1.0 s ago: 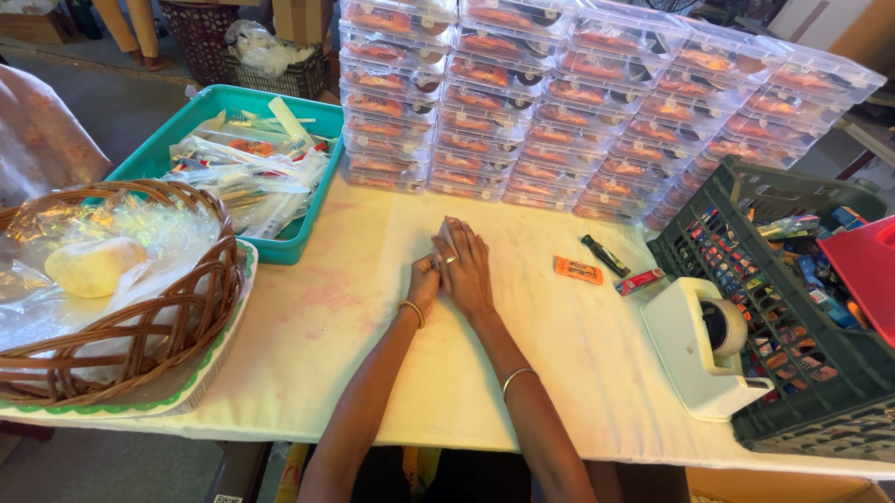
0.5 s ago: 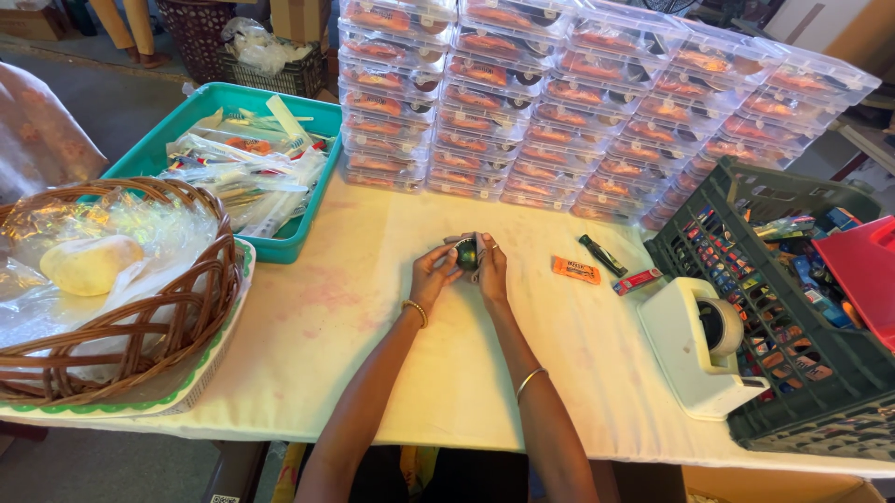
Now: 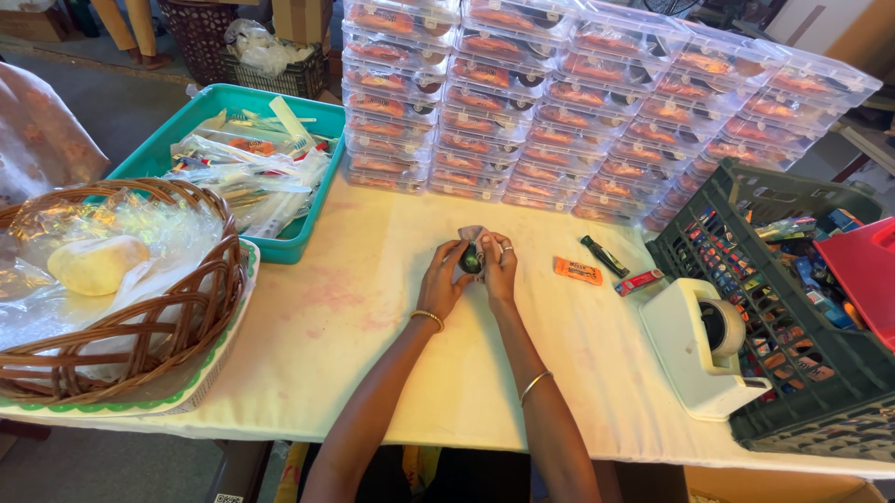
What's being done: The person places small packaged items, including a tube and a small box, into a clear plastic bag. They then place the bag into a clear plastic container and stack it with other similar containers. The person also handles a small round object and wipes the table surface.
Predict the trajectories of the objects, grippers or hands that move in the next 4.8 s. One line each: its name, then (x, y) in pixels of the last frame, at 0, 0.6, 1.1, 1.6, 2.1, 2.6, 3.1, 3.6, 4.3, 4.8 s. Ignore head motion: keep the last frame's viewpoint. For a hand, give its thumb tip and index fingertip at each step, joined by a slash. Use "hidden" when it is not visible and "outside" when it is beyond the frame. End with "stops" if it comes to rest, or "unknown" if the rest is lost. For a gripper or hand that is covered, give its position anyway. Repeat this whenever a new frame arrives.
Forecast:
small dark green round object: (471, 258) (448, 240) (462, 250) (432, 272) (445, 268) (460, 263) (478, 258) (473, 254) (466, 248) (471, 257)
pinkish-brown wiping sheet: (473, 235) (451, 223) (460, 226) (428, 236) (449, 239) (439, 244) (476, 241) (439, 249) (468, 233) (471, 239)
left hand: (473, 279)/(467, 239) (451, 253)/(436, 227) (469, 267)/(460, 240) (427, 250)/(435, 259) (447, 261)/(454, 260) (450, 259)/(442, 242) (476, 267)/(474, 247) (448, 255)/(446, 241) (473, 262)/(469, 239) (472, 267)/(470, 254)
right hand: (489, 235)/(487, 234) (463, 243)/(462, 231) (479, 238)/(474, 226) (438, 261)/(427, 242) (451, 249)/(444, 228) (446, 260)/(441, 226) (502, 239)/(473, 230) (441, 263)/(433, 238) (492, 241)/(469, 221) (487, 239)/(466, 235)

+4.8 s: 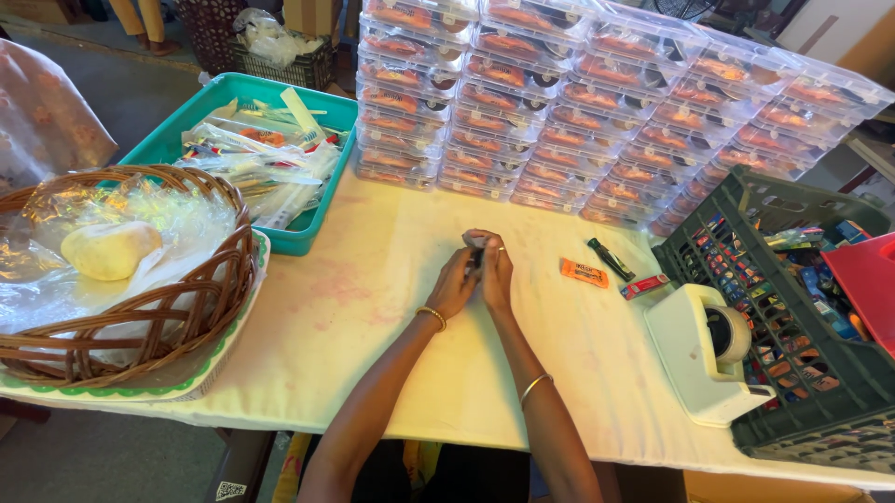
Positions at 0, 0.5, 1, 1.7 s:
small dark green round object: (477, 257) (477, 255) (458, 252) (483, 269)
left hand: (477, 267)/(476, 254) (478, 274)/(453, 229) (458, 258)/(456, 245) (483, 283)/(487, 254)
right hand: (494, 239)/(473, 235) (499, 236)/(480, 231) (482, 241)/(496, 214) (507, 237)/(482, 237)

